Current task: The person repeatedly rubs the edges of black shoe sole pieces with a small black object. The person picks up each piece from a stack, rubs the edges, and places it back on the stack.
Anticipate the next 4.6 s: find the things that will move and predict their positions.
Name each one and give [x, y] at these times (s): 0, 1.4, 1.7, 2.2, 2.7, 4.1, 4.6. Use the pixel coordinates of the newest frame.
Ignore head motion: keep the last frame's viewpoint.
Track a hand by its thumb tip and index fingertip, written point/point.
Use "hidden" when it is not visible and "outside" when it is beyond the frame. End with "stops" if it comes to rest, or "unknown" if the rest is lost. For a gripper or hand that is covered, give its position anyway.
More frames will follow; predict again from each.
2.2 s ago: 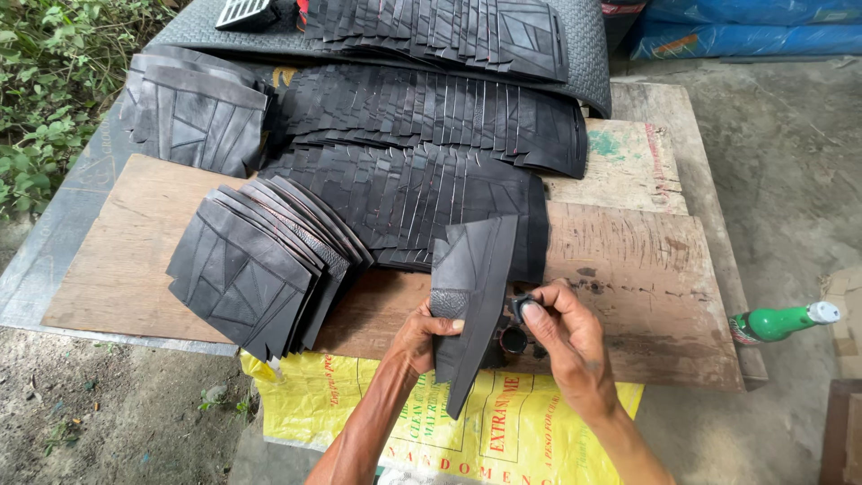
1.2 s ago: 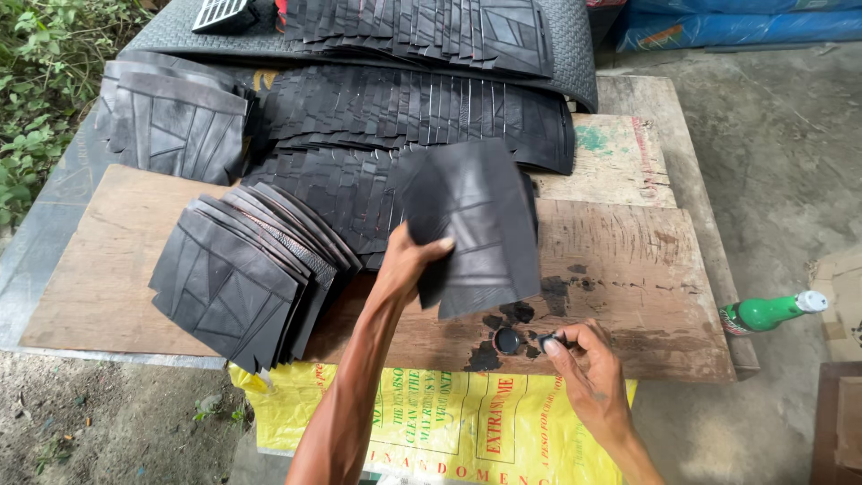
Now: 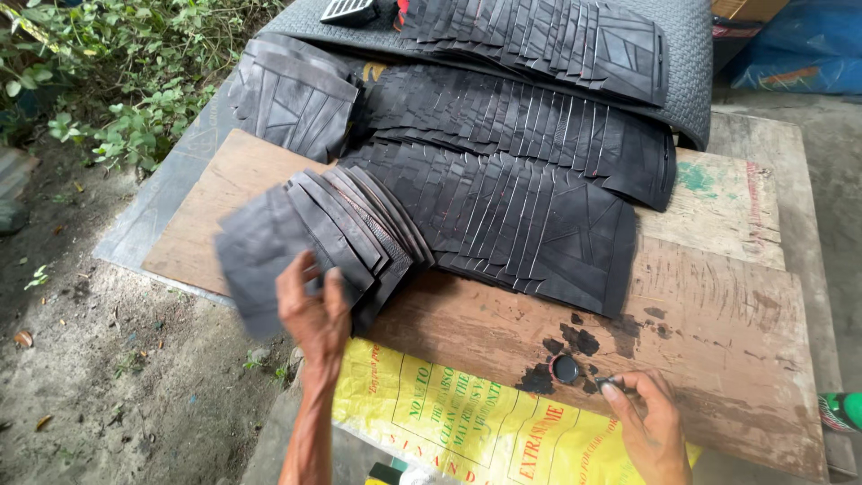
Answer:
black patchwork piece with a curved edge: [273, 259] [267, 262] [262, 262] [295, 266] [247, 270] [514, 289] [515, 284]
small black applicator pad: [606, 384] [576, 364] [562, 363] [552, 363] hidden [560, 368] [562, 363]
left hand: [332, 268]/[314, 251] [254, 305]/[253, 307] [238, 321]/[219, 315] [256, 300]/[263, 302] [240, 308]/[229, 270] [496, 317]/[500, 293] [498, 313]/[500, 288]
right hand: [609, 389]/[613, 385] [577, 367]/[579, 352] [566, 371]/[565, 358] [560, 371]/[555, 363] [567, 374]/[568, 366] [568, 368]/[564, 369] [566, 375]/[564, 378]

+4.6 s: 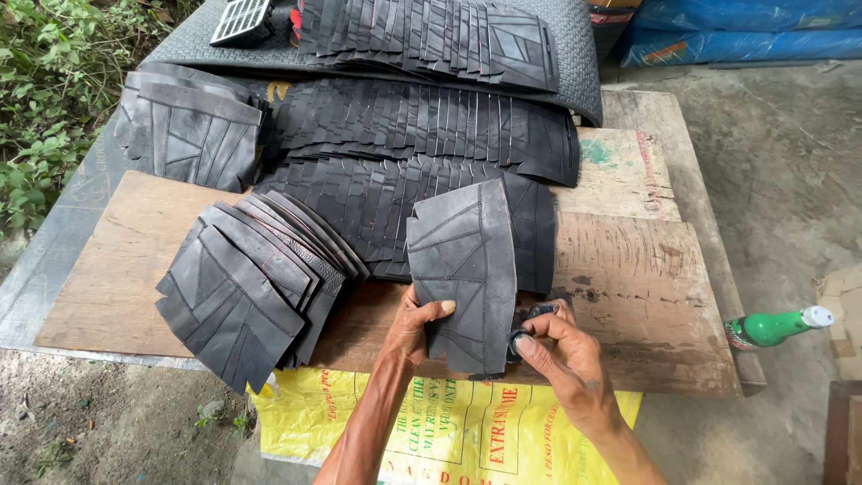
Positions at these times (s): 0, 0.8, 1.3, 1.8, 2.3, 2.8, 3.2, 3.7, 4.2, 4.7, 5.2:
black patchwork piece with a curved edge: [463, 276] [477, 305] [482, 313] [475, 351] [409, 304] [408, 308] [470, 358] [483, 365] [479, 362] [473, 355] [477, 355]
small black applicator pad: [516, 341] [533, 312] [536, 316] [566, 275] [523, 340] [518, 338] [554, 282] [558, 278] [554, 288] [539, 305] [542, 287]
left hand: [451, 306]/[450, 282] [455, 328]/[456, 295] [455, 337]/[462, 302] [445, 365]/[462, 329] [389, 328]/[386, 294] [392, 334]/[393, 302] [444, 368]/[455, 328] [452, 376]/[467, 337] [448, 375]/[462, 331] [450, 365]/[463, 324] [455, 367]/[473, 328]
right hand: [520, 351]/[520, 355] [536, 316]/[534, 319] [540, 311]/[534, 315] [569, 278]/[566, 275] [528, 345]/[526, 335] [531, 346]/[520, 335] [562, 291]/[551, 285] [566, 283]/[553, 278] [555, 298]/[547, 295] [541, 317]/[537, 319] [546, 291]/[539, 290]

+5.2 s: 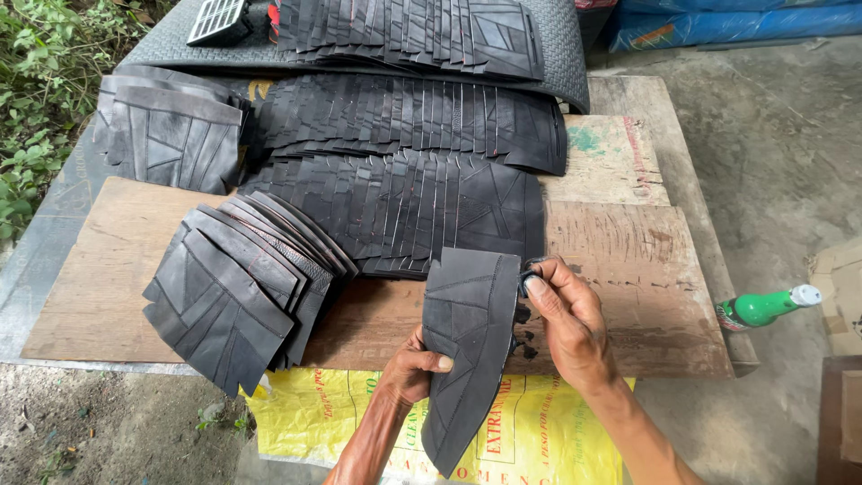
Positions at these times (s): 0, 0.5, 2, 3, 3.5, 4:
black patchwork piece with a curved edge: [469, 350] [462, 334] [462, 324] [462, 325] [448, 273] [521, 217]
small black applicator pad: [529, 280] [515, 302] [519, 287] [519, 286] [499, 367] [558, 351]
left hand: [447, 363]/[464, 324] [443, 349]/[458, 314] [445, 343]/[454, 304] [443, 342]/[453, 307] [437, 301]/[438, 272] [508, 223]/[493, 189]
right hand: [533, 284]/[527, 283] [518, 313]/[515, 318] [520, 294]/[518, 302] [520, 292]/[518, 296] [504, 369]/[507, 371] [560, 355]/[561, 355]

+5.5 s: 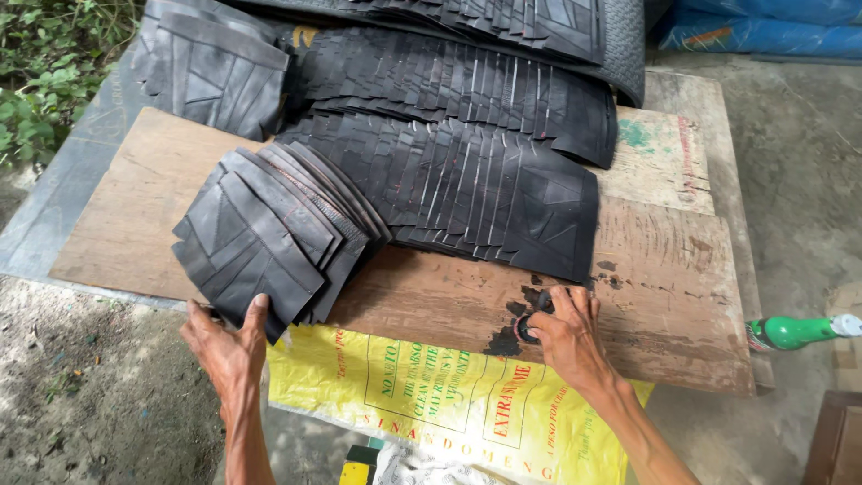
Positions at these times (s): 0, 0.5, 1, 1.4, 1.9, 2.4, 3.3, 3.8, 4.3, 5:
black patchwork piece with a wavy edge: [246, 253] [257, 255] [255, 255] [243, 258] [459, 267] [484, 277] [477, 269] [493, 297] [486, 285] [487, 284]
small black applicator pad: [531, 327] [536, 328] [536, 327] [538, 328] [555, 315] [541, 319] [532, 358] [551, 300] [537, 323] [535, 322]
left hand: [264, 301]/[194, 304] [267, 287]/[205, 294] [248, 274]/[222, 272] [250, 295]/[236, 262] [441, 290]/[447, 260] [463, 298]/[473, 263] [464, 297]/[473, 257] [472, 315]/[484, 265] stops
right hand: [534, 331]/[533, 326] [536, 333]/[534, 319] [534, 331]/[535, 318] [541, 332]/[542, 319] [566, 323]/[561, 312] [545, 324]/[539, 322] [538, 360]/[536, 363] [553, 304]/[546, 303] [541, 325]/[536, 328] [536, 326]/[540, 326]

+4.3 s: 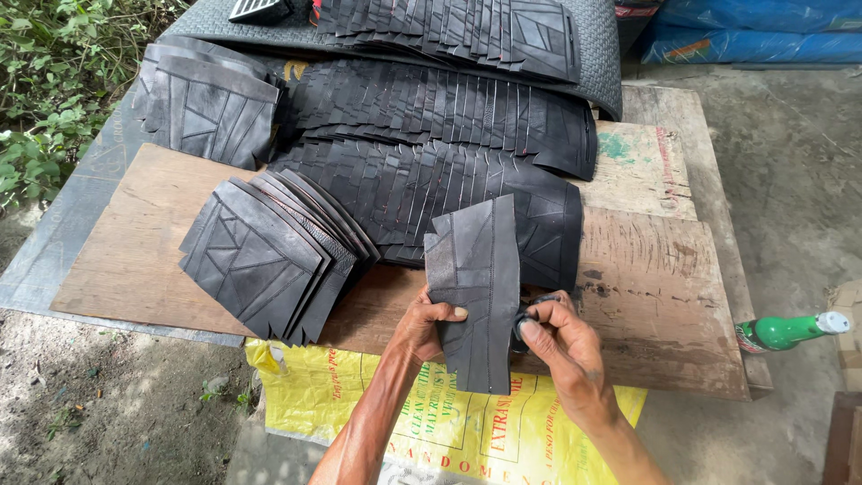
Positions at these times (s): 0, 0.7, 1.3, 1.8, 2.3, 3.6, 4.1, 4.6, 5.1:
black patchwork piece with a wavy edge: [474, 291] [475, 290] [483, 313] [492, 328] [491, 323] [473, 346] [475, 351] stops
small black applicator pad: [523, 325] [520, 324] [554, 295] [543, 290] [540, 314] [534, 295] [530, 302] [536, 294] [550, 282]
left hand: [462, 316]/[471, 274] [462, 316]/[472, 275] [464, 331]/[478, 282] [471, 341]/[493, 301] [467, 340]/[491, 303] [459, 346]/[476, 313] [456, 350]/[470, 318] stops
right hand: [526, 326]/[522, 330] [520, 328]/[525, 327] [562, 304]/[559, 293] [547, 297]/[542, 303] [549, 311]/[544, 316] [541, 302]/[533, 294] [533, 300]/[529, 304] [542, 293]/[538, 297] [556, 287]/[549, 283]

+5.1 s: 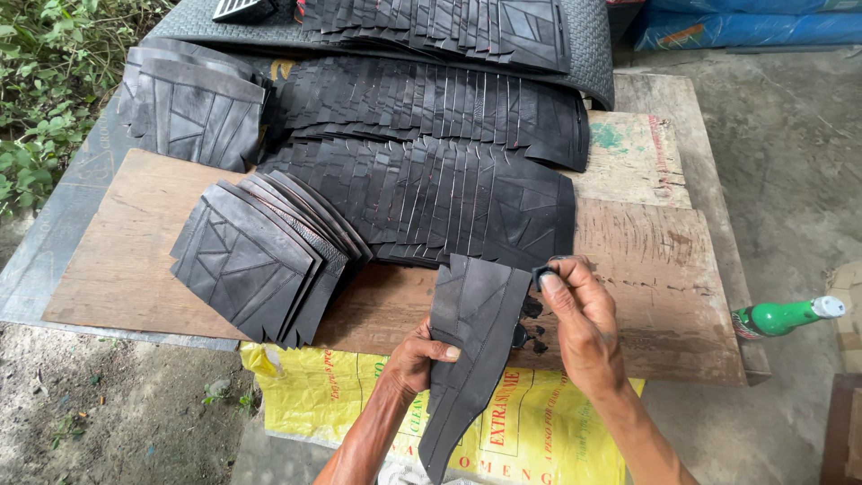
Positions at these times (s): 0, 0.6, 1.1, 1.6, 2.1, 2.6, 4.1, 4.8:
black patchwork piece with a wavy edge: [473, 353] [474, 354] [473, 347] [475, 343] [474, 330] [474, 330] [469, 309] [456, 278]
small black applicator pad: [544, 278] [547, 276] [527, 301] [534, 293] [526, 300] [529, 292] [527, 306] [510, 343]
left hand: [453, 355]/[469, 317] [455, 356]/[472, 318] [451, 346]/[465, 311] [452, 343]/[465, 310] [457, 332]/[466, 298] [454, 329]/[462, 296] [450, 313]/[454, 281] [445, 292]/[446, 270]
right hand: [550, 283]/[543, 278] [554, 279]/[548, 274] [533, 308]/[531, 310] [537, 298]/[538, 303] [531, 306]/[524, 308] [534, 297]/[527, 296] [529, 310]/[527, 315] [516, 345]/[511, 345]

